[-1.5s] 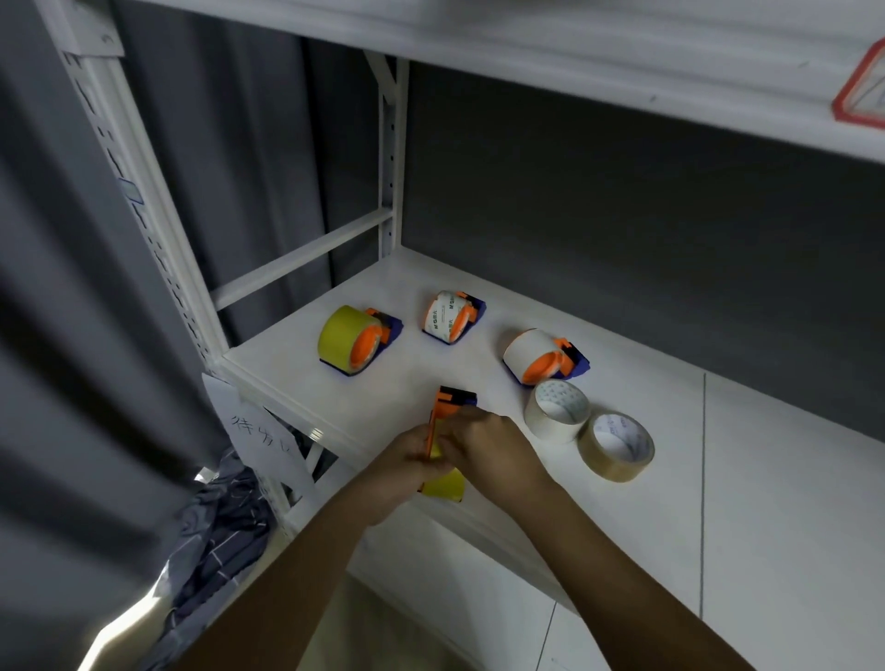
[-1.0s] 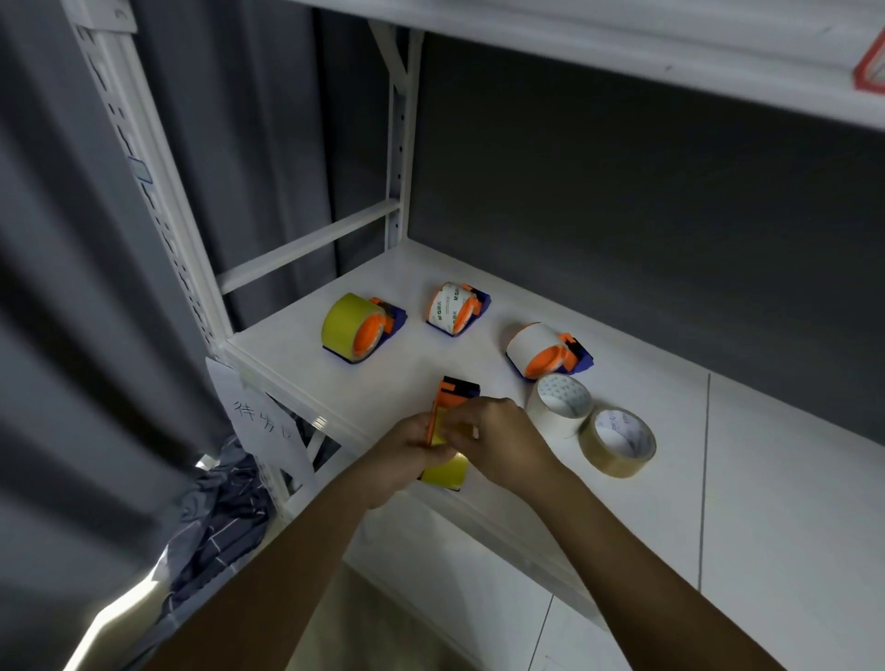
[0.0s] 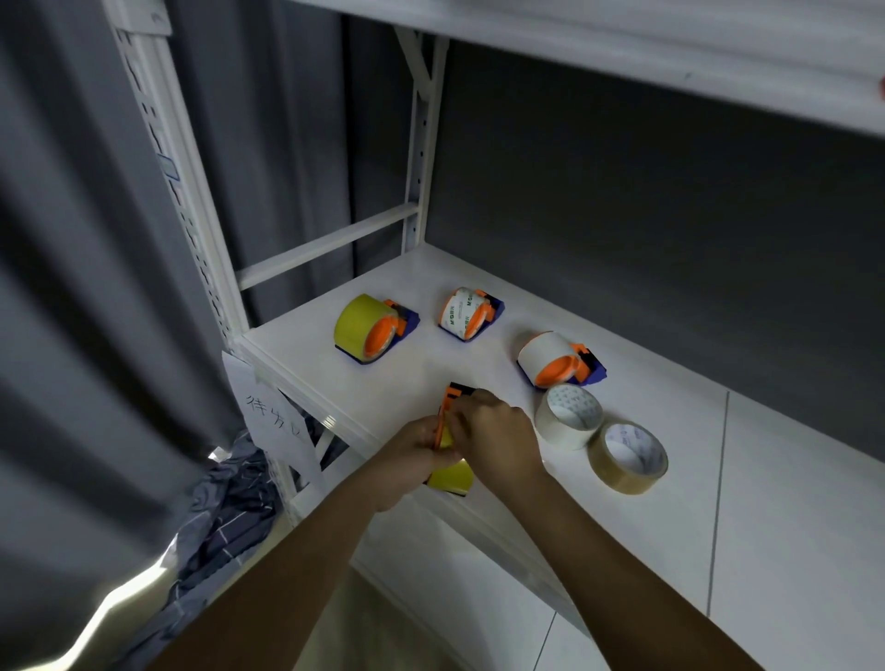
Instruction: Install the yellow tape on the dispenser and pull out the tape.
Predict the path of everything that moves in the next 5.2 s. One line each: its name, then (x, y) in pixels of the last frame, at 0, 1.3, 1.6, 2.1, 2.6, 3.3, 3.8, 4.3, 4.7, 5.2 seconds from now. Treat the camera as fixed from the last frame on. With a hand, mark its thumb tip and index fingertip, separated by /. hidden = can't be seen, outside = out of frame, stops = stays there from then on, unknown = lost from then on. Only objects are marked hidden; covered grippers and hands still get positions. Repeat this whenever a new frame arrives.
left hand: (467, 446)/(476, 423) (461, 457)/(472, 426) (462, 453)/(471, 424) (460, 455)/(473, 424) (460, 454)/(475, 427) (459, 456)/(473, 425) (454, 455)/(470, 428) (446, 408)/(426, 435) (450, 408)/(425, 426) (466, 411)/(455, 421)
right hand: (458, 410)/(457, 418) (456, 417)/(454, 427) (471, 406)/(463, 416) (471, 416)/(461, 420) (464, 424)/(467, 410) (464, 427)/(458, 428) (484, 400)/(478, 402) (496, 405)/(486, 405) (518, 401)/(505, 396) (469, 389)/(456, 390)

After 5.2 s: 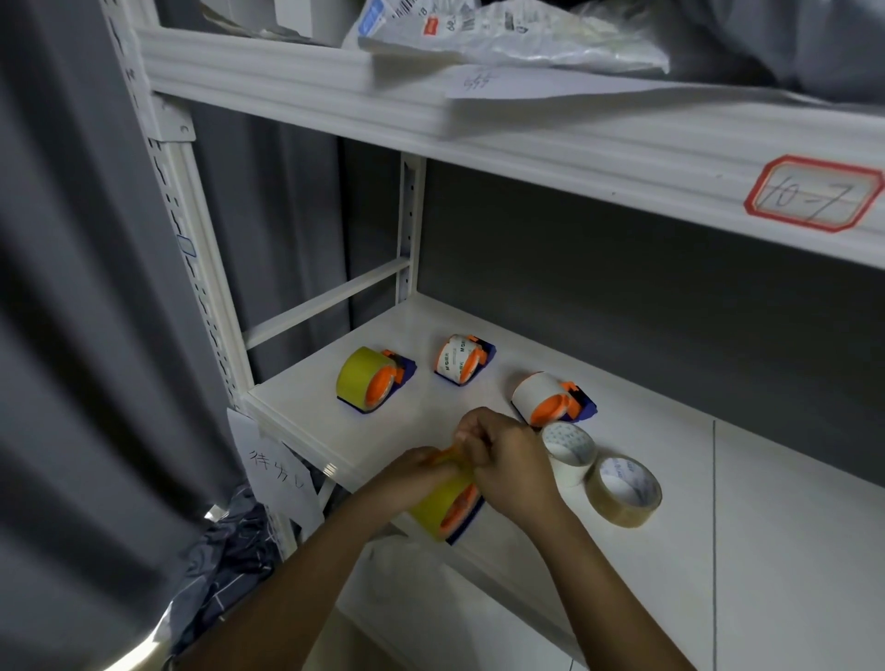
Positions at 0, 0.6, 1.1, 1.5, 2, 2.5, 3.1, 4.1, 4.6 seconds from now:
tape dispenser with yellow tape: (452, 495) (460, 465) (455, 475) (458, 450) (449, 436) (449, 438) (439, 428) (442, 429) (430, 423)
left hand: (465, 455)/(456, 466) (452, 461)/(447, 470) (449, 441)/(432, 469) (447, 430)/(422, 464) (437, 426)/(419, 460) (435, 438)/(422, 460) (419, 418)/(411, 450) (422, 422)/(418, 448) (405, 414)/(401, 443)
right hand: (467, 434)/(455, 436) (529, 410)/(517, 407) (485, 390)/(482, 396) (534, 398)/(527, 395) (537, 426)/(533, 426) (529, 400)/(522, 399) (525, 401)/(515, 401) (501, 358)/(496, 360) (501, 365)/(496, 368)

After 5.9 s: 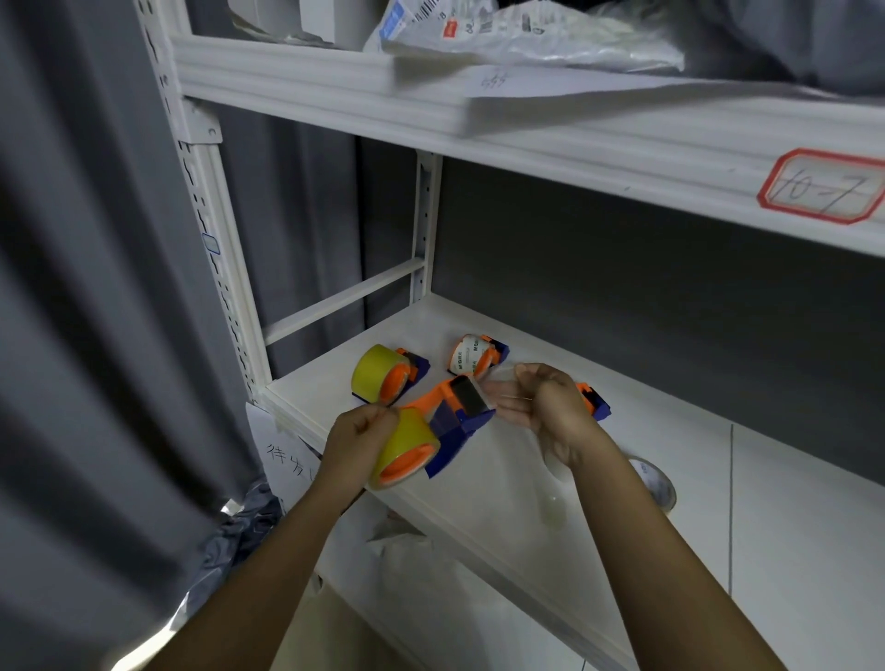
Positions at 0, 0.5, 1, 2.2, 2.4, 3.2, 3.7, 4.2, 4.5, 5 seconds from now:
tape dispenser with yellow tape: (429, 429) (413, 423) (409, 418) (422, 420) (423, 417) (419, 408) (426, 404) (452, 422) (445, 423) (428, 415)
left hand: (395, 407)/(395, 429) (383, 393)/(377, 424) (376, 393)/(369, 427) (390, 391)/(379, 430) (391, 391)/(379, 428) (382, 382)/(382, 420) (384, 375)/(395, 408) (423, 379)/(442, 396) (406, 407)/(415, 408) (395, 408)/(400, 397)
right hand: (513, 371)/(494, 373) (498, 376)/(513, 368) (513, 380)/(504, 371) (484, 374)/(477, 375) (476, 375)/(469, 375) (498, 374)/(472, 383) (473, 387)/(451, 388) (438, 418)/(443, 404) (434, 400)/(439, 412) (425, 384)/(443, 405)

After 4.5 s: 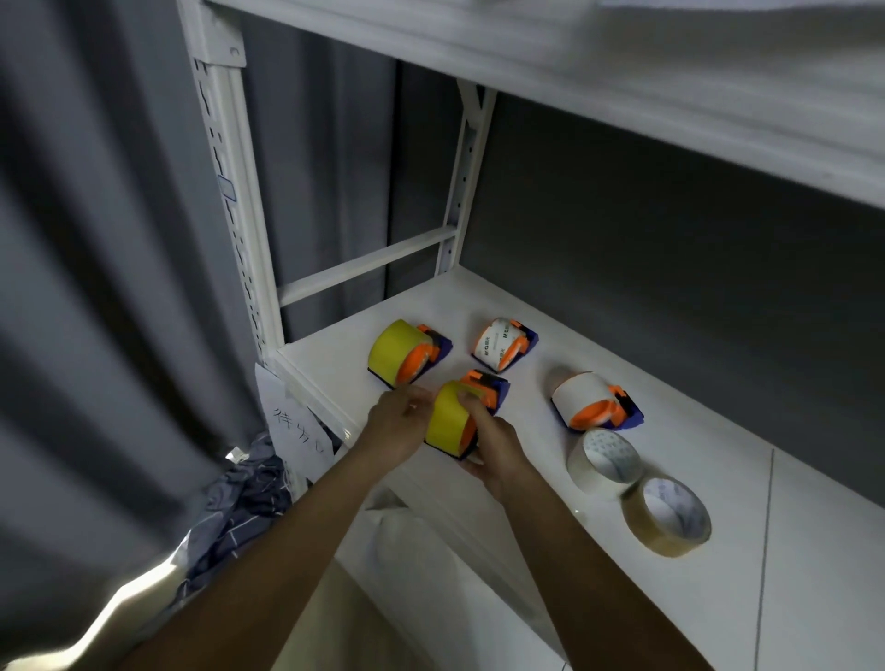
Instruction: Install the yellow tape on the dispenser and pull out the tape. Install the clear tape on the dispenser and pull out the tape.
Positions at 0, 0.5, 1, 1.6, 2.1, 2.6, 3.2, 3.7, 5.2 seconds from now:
tape dispenser with yellow tape: (463, 412) (445, 400) (454, 400) (443, 404) stops
yellow tape roll: hidden hidden hidden hidden outside outside outside outside (554, 555)
left hand: (426, 396)/(436, 397) (414, 395)/(419, 382) (432, 395)/(440, 381) (560, 419)/(565, 410) (738, 494)/(748, 483) outside outside outside (499, 577)/(500, 547)
right hand: (458, 392)/(460, 402) (448, 371)/(463, 393) (497, 421)/(498, 408) (628, 475)/(617, 464) (799, 560)/(778, 545) outside outside outside (527, 592)/(575, 488)

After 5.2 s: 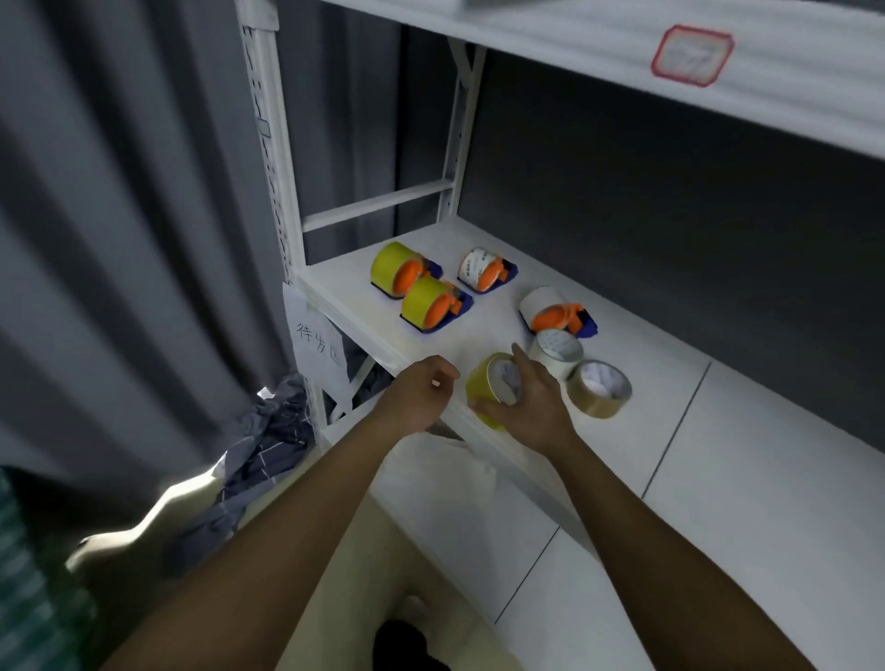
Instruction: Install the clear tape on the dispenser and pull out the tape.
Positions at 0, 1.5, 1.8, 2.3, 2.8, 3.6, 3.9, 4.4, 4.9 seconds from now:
orange and blue tape dispenser: (559, 317) (510, 239) (480, 264) (463, 291) (503, 310) (507, 318) (492, 310) (477, 309) (475, 302)
white, nearly empty tape roll: (543, 310) (529, 228) (505, 240) (473, 241) (501, 260) (505, 278) (492, 272) (472, 273) (471, 263)
yellow tape roll: (496, 389) (483, 341) stops
left hand: (452, 391)/(455, 376) (494, 219)/(492, 178) (470, 224)/(486, 192) (443, 212)/(455, 204) (492, 238)/(494, 215) (486, 273)/(489, 230) (469, 263)/(475, 221) (444, 254)/(453, 229) (453, 252)/(458, 221)
right hand: (471, 401)/(515, 344) (510, 216)/(528, 191) (489, 214)/(509, 191) (447, 232)/(485, 189) (510, 275)/(527, 229) (514, 300)/(527, 253) (494, 299)/(512, 254) (483, 286)/(499, 245) (493, 270)/(497, 233)

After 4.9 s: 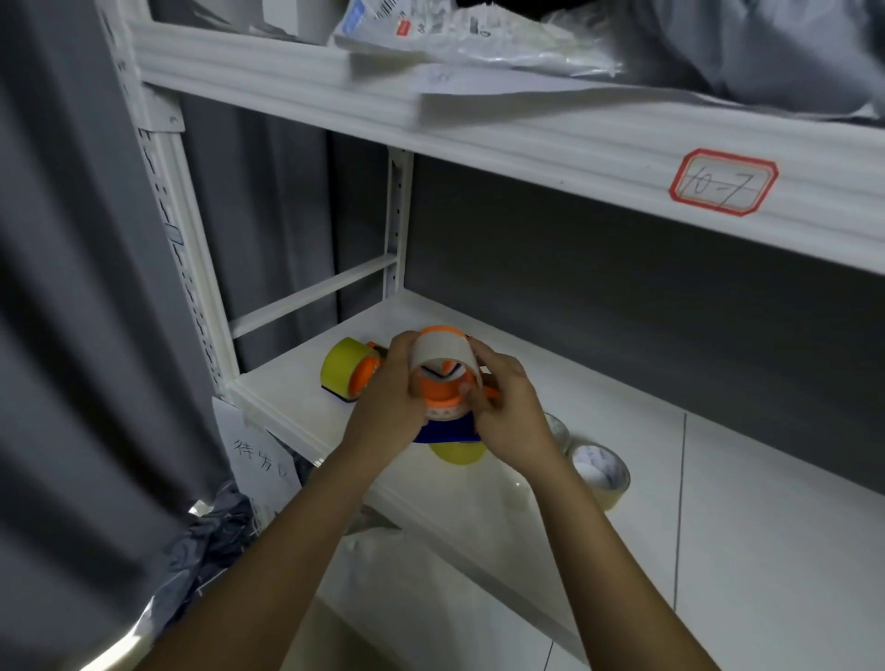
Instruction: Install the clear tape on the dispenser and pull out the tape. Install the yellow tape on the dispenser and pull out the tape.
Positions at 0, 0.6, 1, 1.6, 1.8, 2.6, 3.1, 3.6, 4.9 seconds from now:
orange and blue tape dispenser: (449, 405) (459, 421) (453, 428) (442, 439) (444, 431) (429, 428) (492, 441) (441, 441) (406, 411)
white, nearly empty tape roll: (444, 372) (468, 392) (484, 406) (458, 425) (457, 416) (567, 451) (606, 507) (628, 503) (628, 503)
yellow tape roll: (458, 448) (458, 448) (458, 448) (458, 448) (458, 448) (458, 448) (458, 448) (458, 448) (448, 415)
left hand: (423, 366)/(424, 329) (479, 391)/(443, 362) (460, 359)/(478, 368) (440, 376)/(461, 390) (437, 367)/(455, 378) (405, 361)/(423, 377) (470, 380)/(483, 400) (410, 387)/(426, 420) (382, 352)/(406, 356)
right hand: (471, 380)/(468, 336) (501, 391)/(489, 351) (526, 374)/(490, 375) (475, 381)/(463, 392) (480, 373)/(473, 382) (553, 431)/(593, 424) (579, 502)/(636, 478) (546, 488)/(571, 444) (441, 395)/(440, 375)

